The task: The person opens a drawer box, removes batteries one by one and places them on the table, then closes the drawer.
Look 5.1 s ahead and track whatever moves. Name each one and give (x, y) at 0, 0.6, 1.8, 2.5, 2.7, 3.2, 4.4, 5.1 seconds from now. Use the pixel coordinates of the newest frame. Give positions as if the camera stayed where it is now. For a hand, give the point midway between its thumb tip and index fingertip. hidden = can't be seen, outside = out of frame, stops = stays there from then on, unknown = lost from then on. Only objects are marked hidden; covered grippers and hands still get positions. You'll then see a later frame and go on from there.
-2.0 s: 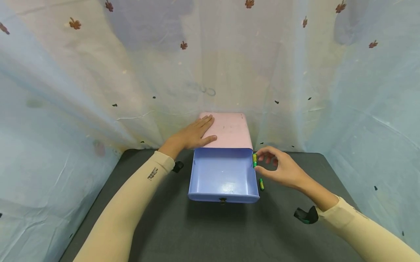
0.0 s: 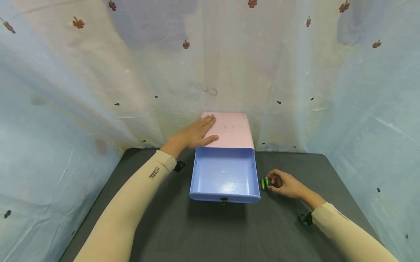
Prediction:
right hand: (266, 184) (266, 185) (266, 187) (260, 201) (256, 209) (243, 222) (225, 217) (222, 212)

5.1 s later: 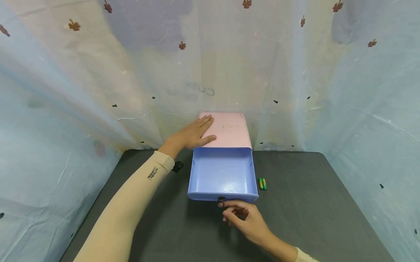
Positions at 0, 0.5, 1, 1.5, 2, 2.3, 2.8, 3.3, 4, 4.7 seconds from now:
blue plastic drawer: (222, 175) (223, 174) (224, 169) (224, 164) (223, 157) (223, 155) stops
right hand: (220, 211) (219, 207) (222, 193) (220, 181) (218, 168) (218, 163) (218, 160) (219, 160) (223, 170) (221, 172)

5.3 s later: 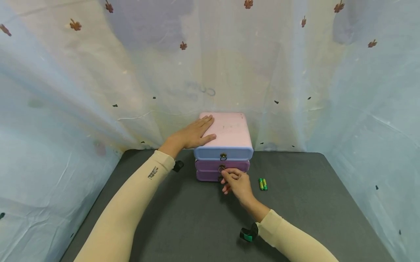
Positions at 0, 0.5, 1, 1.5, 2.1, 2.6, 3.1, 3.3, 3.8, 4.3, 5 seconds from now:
purple plastic drawer: (222, 166) (222, 166) (222, 167) (222, 171) (222, 175) (222, 178) (222, 181) (222, 182) (222, 181) (222, 183) (222, 185)
right hand: (220, 172) (219, 173) (219, 174) (219, 180) (218, 192) (219, 201) (219, 208) (219, 209) (219, 210) (219, 213) (218, 218)

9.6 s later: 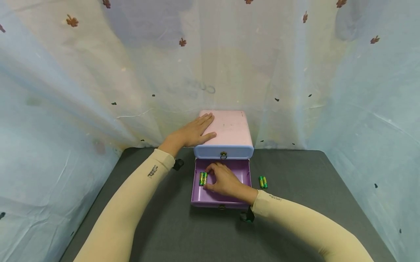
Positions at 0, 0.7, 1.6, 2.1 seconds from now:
green and yellow battery: (205, 179) (209, 178) (225, 178) (242, 179)
right hand: (202, 181) (207, 181) (222, 181) (238, 181)

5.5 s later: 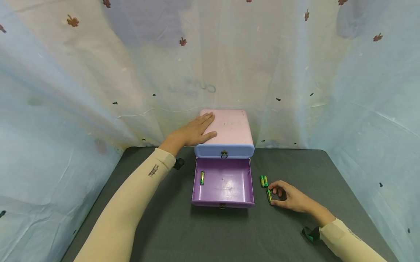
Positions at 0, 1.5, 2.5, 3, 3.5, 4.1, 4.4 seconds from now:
right hand: (268, 197) (249, 182) (213, 179) (206, 179) (201, 179) stops

